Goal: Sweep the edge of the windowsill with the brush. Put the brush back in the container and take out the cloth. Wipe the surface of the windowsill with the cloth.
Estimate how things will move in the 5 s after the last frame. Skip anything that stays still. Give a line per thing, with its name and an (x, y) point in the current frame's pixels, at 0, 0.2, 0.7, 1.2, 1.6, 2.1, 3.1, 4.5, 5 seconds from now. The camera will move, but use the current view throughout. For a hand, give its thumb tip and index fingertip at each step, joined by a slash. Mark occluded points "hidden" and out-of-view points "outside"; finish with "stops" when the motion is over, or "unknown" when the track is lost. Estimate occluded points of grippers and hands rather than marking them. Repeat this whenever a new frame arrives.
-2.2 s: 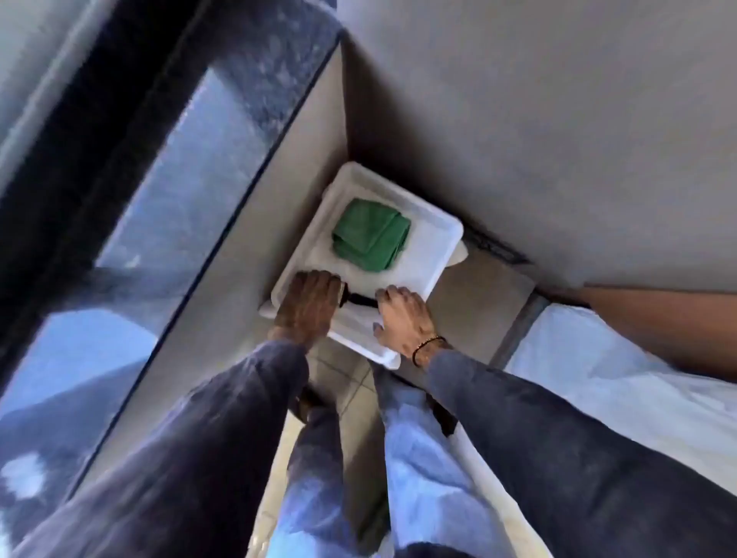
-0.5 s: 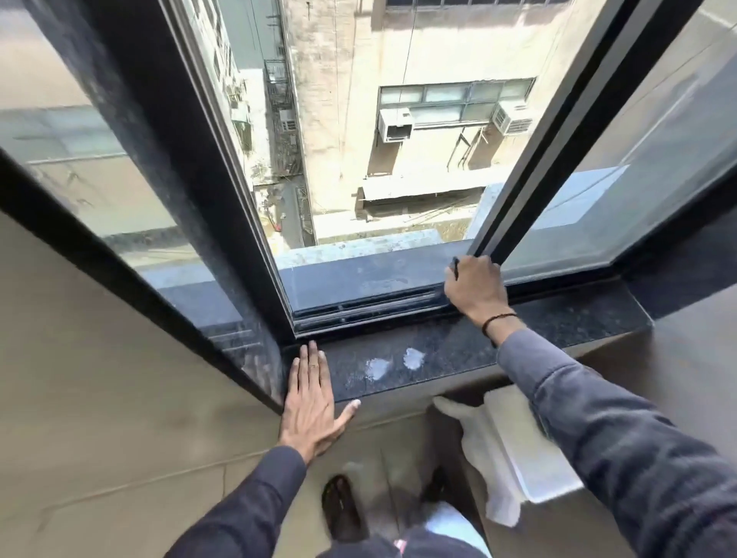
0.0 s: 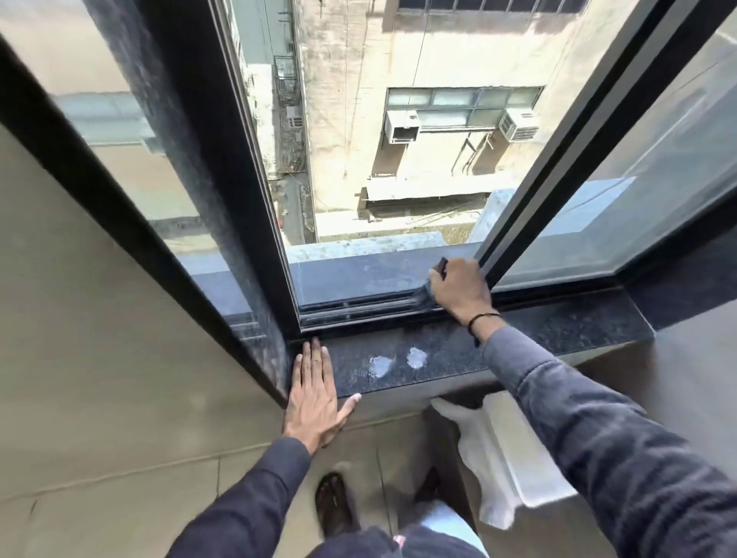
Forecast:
black paintbrush: (433, 282) (406, 285) (438, 275) (440, 275) (336, 305) (430, 287) (559, 319) (551, 320) (551, 320)
folded green cloth: (564, 418) (564, 418) (564, 418) (564, 418) (564, 418) (564, 418) (564, 418) (537, 393) (328, 294)
left hand: (357, 391)/(319, 350) (357, 392)/(319, 351) (358, 393)/(319, 352) (358, 394)/(320, 353) (357, 396)/(319, 356) (352, 379)/(325, 351) (557, 316)/(544, 311) (519, 380)/(517, 364) (355, 389)/(330, 367)
right hand: (435, 272)/(443, 290) (405, 276)/(409, 296) (444, 278)/(440, 291) (442, 279)/(441, 291) (343, 289)/(349, 303) (437, 277)/(439, 281) (601, 321)/(608, 331) (529, 383)/(520, 377) (332, 315)/(326, 282)

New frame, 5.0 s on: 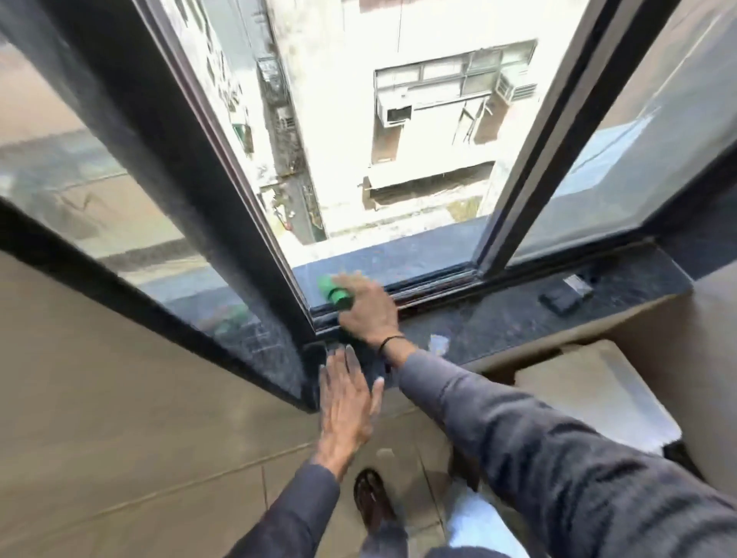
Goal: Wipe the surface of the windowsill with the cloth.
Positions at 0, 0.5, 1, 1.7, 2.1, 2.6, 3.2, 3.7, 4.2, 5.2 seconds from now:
folded green cloth: (336, 293) (443, 278) (451, 278) (468, 318) (458, 419) (399, 351) (389, 379) (381, 369) (482, 325) (437, 356)
left hand: (379, 385)/(351, 366) (385, 414)/(340, 358) (381, 430)/(342, 361) (373, 433)/(339, 361) (372, 431)/(339, 362) (368, 436)/(339, 362) (355, 426)/(339, 364) (353, 430)/(339, 365) (371, 429)/(339, 357) (426, 351)/(427, 337)
right hand: (344, 313)/(333, 281) (441, 296)/(436, 265) (456, 302)/(448, 270) (471, 341)/(464, 310) (467, 406)/(452, 385) (397, 379)/(379, 347) (391, 417)/(365, 376) (377, 399)/(369, 355) (464, 341)/(471, 307) (438, 351)/(437, 335)

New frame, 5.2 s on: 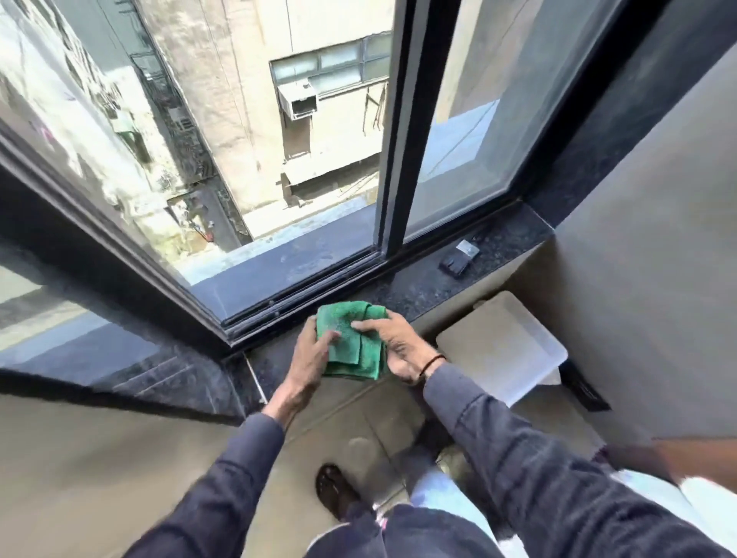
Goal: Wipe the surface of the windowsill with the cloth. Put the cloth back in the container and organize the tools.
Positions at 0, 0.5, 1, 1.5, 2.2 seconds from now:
black paintbrush: (466, 250) (466, 250) (466, 250) (471, 250) (487, 355)
folded green cloth: (351, 339) (509, 342) (519, 326) stops
left hand: (337, 337)/(338, 324) (511, 330)/(498, 314) (511, 313)/(506, 299) (476, 263)/(468, 246) (474, 353)/(483, 352)
right hand: (350, 335)/(348, 319) (516, 334)/(524, 340) (542, 327)/(548, 324) (491, 240)/(477, 232) (504, 369)/(506, 365)

